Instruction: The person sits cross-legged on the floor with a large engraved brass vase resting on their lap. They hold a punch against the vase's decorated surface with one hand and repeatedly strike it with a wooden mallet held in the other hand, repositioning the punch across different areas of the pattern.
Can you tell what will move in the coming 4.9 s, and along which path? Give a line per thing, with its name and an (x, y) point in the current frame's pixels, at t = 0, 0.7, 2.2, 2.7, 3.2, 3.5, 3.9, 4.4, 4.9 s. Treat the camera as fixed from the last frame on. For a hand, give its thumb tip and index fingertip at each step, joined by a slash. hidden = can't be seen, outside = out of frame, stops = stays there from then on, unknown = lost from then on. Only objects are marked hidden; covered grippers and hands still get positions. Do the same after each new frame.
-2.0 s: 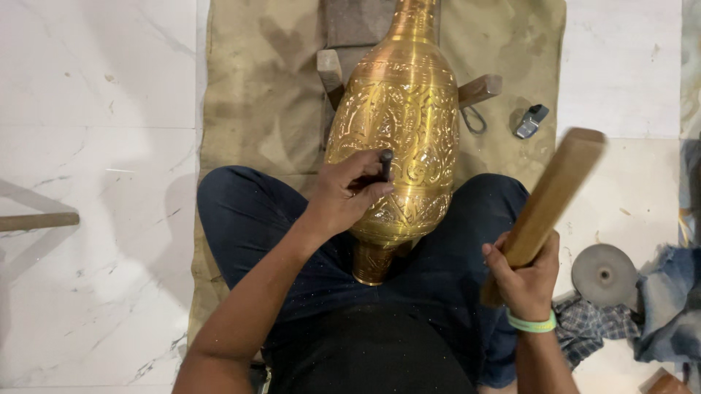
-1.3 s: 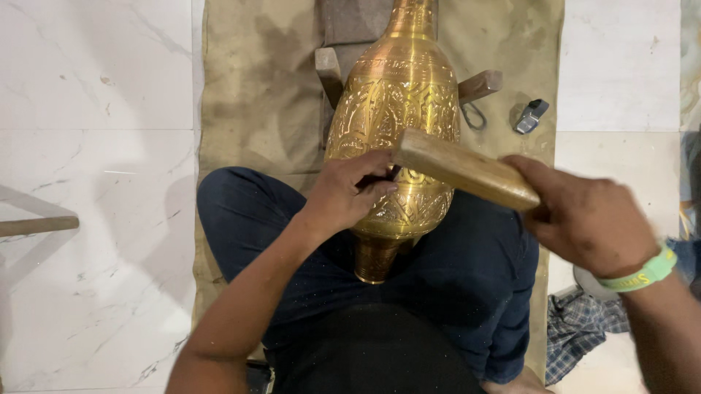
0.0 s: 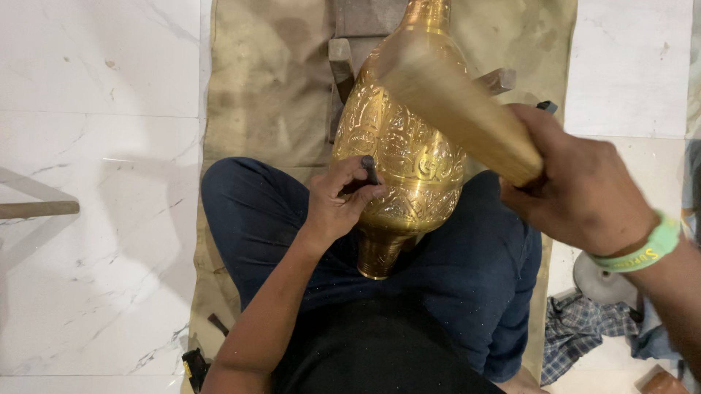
wooden mallet stick: (487, 134) (474, 155) (497, 154) (469, 145) (412, 146) (470, 176) (543, 194) (512, 154) (485, 125)
dark metal punch: (370, 171) (355, 185) (379, 180) (377, 182) (355, 184) (370, 189) (408, 162) (412, 161) (390, 160)
left hand: (380, 188)/(372, 165) (375, 191)/(356, 183) (389, 195)/(380, 172) (385, 197)/(377, 179) (373, 194)/(357, 179) (379, 198)/(370, 189) (408, 185)/(407, 146) (409, 184)/(411, 151) (399, 180)/(388, 150)
right hand: (505, 189)/(493, 114) (478, 160)/(431, 108) (507, 189)/(528, 143) (506, 194)/(488, 131) (459, 167)/(427, 115) (510, 197)/(494, 150) (484, 231)/(518, 208) (518, 189)/(532, 150) (536, 178)/(517, 118)

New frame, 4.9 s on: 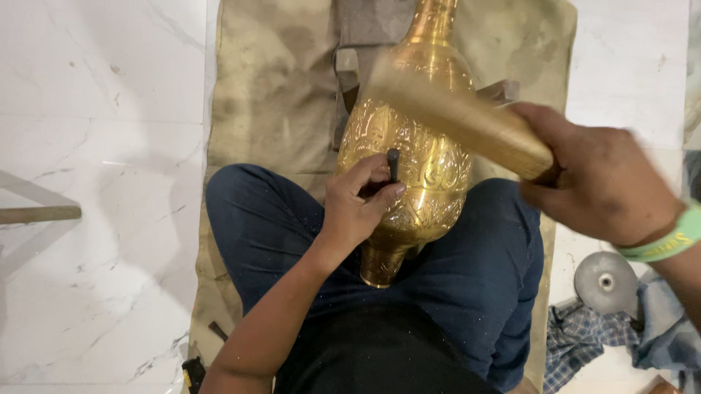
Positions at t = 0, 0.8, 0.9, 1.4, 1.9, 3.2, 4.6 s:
wooden mallet stick: (487, 134) (528, 141) (599, 121) (509, 172) (504, 163) (506, 175) (477, 157)
dark metal punch: (393, 167) (408, 169) (411, 169) (401, 173) (399, 171) (393, 180) (377, 192)
left hand: (401, 187)/(390, 157) (407, 192)/(406, 156) (408, 191)/(410, 157) (407, 191)/(398, 165) (404, 192)/(398, 163) (400, 194)/(389, 175) (392, 203)/(380, 191)
right hand: (538, 186)/(519, 127) (541, 198)/(554, 126) (539, 197)/(562, 130) (546, 206)/(529, 139) (553, 205)/(538, 135) (550, 202)/(526, 143) (526, 193)/(504, 130)

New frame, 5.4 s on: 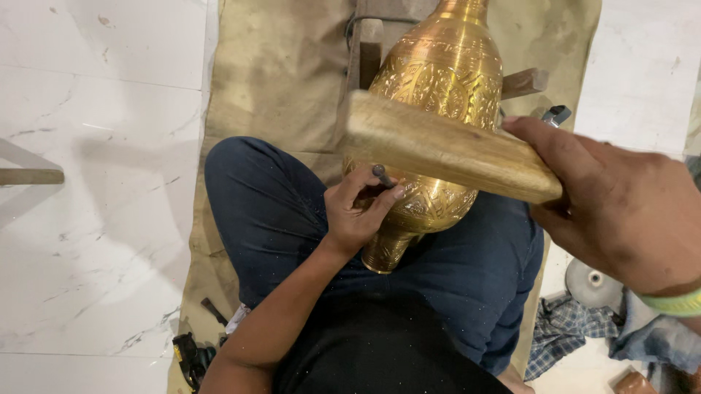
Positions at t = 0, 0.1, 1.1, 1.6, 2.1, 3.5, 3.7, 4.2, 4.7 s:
wooden mallet stick: (487, 162) (496, 172) (499, 151) (493, 156) (490, 172) (500, 192) (551, 200) (498, 146) (464, 118)
dark metal punch: (383, 176) (386, 175) (383, 176) (385, 174) (385, 179) (316, 106) (353, 155) (367, 149) (373, 155)
left hand: (397, 189)/(383, 178) (398, 188)/(390, 177) (394, 190)/(383, 172) (392, 189)/(387, 171) (395, 188)/(384, 179) (326, 102)/(331, 97) (362, 159)/(358, 141) (379, 170)/(371, 144) (381, 176)/(375, 147)
right hand: (530, 194)/(509, 132) (554, 202)/(531, 149) (516, 195)/(505, 132) (542, 193)/(533, 121) (522, 197)/(506, 133) (465, 195)/(490, 171) (484, 217)/(520, 200) (471, 194)/(508, 162) (508, 181)/(493, 120)

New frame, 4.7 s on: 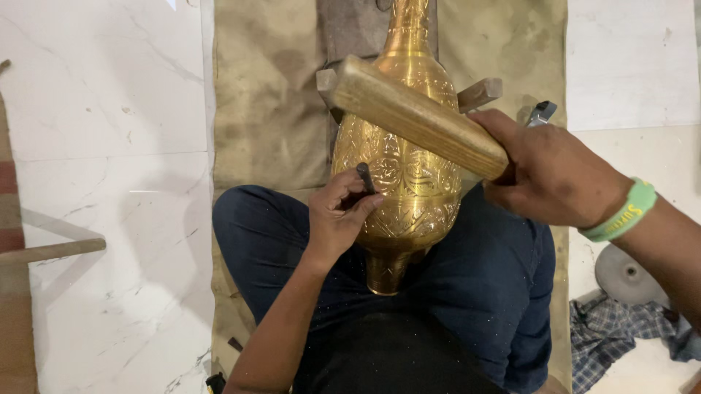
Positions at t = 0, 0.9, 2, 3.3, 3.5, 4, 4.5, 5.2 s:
wooden mallet stick: (444, 131) (488, 172) (480, 162) (456, 132) (435, 150) (470, 207) (507, 149) (555, 177)
dark metal punch: (367, 180) (371, 186) (377, 184) (367, 191) (373, 189) (386, 203) (380, 189) (391, 197)
left hand: (379, 198)/(367, 172) (383, 199)/(371, 185) (385, 203)/(378, 177) (382, 202)/(365, 182) (385, 206)/(373, 184) (391, 214)/(387, 199) (389, 204)/(381, 182) (390, 216)/(387, 191)
right hand: (500, 184)/(472, 128) (523, 199)/(494, 138) (513, 203)/(497, 137) (473, 201)/(475, 121) (487, 211)/(467, 133) (520, 241)/(500, 189) (522, 210)/(541, 140) (483, 224)/(495, 196)

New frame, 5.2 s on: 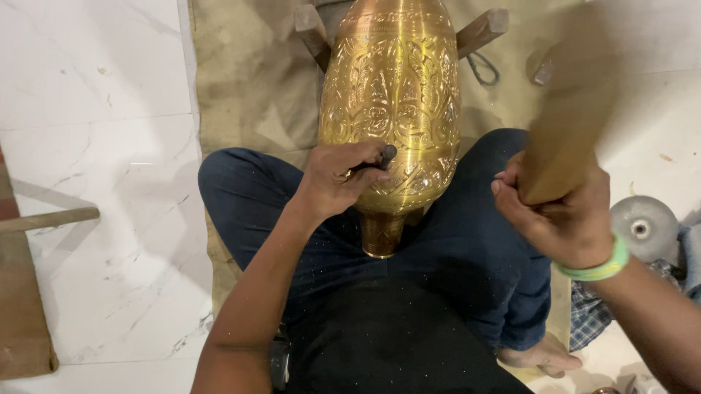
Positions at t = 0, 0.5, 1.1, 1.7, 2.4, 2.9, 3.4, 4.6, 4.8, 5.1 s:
wooden mallet stick: (564, 126) (480, 104) (542, 163) (508, 135) (497, 166) (549, 134) (501, 184) (546, 157) (496, 134) (503, 146)
dark metal punch: (387, 156) (377, 151) (391, 163) (375, 164) (389, 167) (389, 164) (393, 173) (374, 158) (376, 159) (381, 163)
left hand: (386, 177)/(383, 151) (386, 166)/(376, 142) (388, 181)/(387, 163) (387, 178)/(376, 153) (394, 182)/(386, 160) (396, 181)/(389, 158) (398, 184)/(397, 160) (387, 173)/(376, 150) (388, 172)/(378, 149) (392, 174)/(383, 158)
right hand: (483, 182)/(496, 150) (504, 172)/(510, 94) (489, 186)/(511, 180) (484, 195)/(523, 160) (544, 205)/(532, 147) (537, 196)/(572, 129) (546, 211)/(526, 156) (486, 201)/(523, 185) (504, 182)/(531, 139) (529, 196)/(524, 117)

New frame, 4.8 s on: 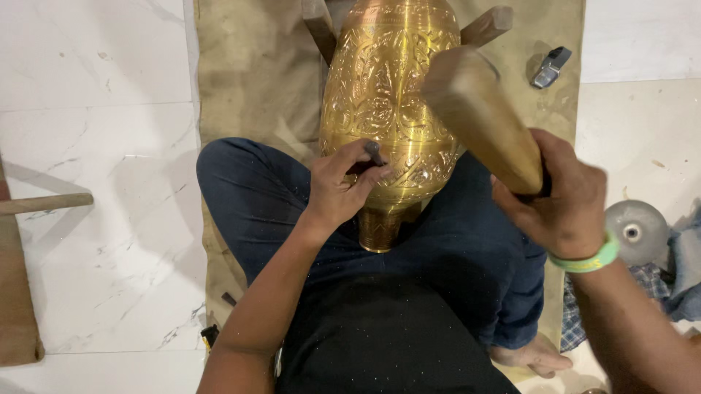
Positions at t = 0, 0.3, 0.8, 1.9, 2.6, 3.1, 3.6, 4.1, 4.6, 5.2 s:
wooden mallet stick: (495, 134) (502, 144) (540, 200) (461, 105) (520, 166) (505, 163) (482, 97) (447, 76) (497, 120) (482, 122)
dark metal punch: (376, 154) (381, 159) (414, 168) (370, 134) (402, 148) (405, 153) (357, 118) (356, 120) (385, 126) (349, 117)
left hand: (387, 168)/(379, 144) (391, 170)/(383, 153) (398, 181)/(412, 158) (387, 152)/(371, 124) (393, 166)/(401, 136) (393, 159)/(407, 140) (375, 140)/(358, 107) (375, 139)/(356, 106) (386, 152)/(379, 128) (366, 137)/(354, 110)
right hand: (501, 181)/(529, 139) (526, 194)/(523, 116) (508, 218)/(545, 181) (495, 162)/(494, 92) (520, 204)/(543, 141) (540, 203)/(540, 142) (512, 143)/(514, 79) (522, 101)/(480, 45) (532, 162)/(517, 92) (507, 171)/(509, 98)

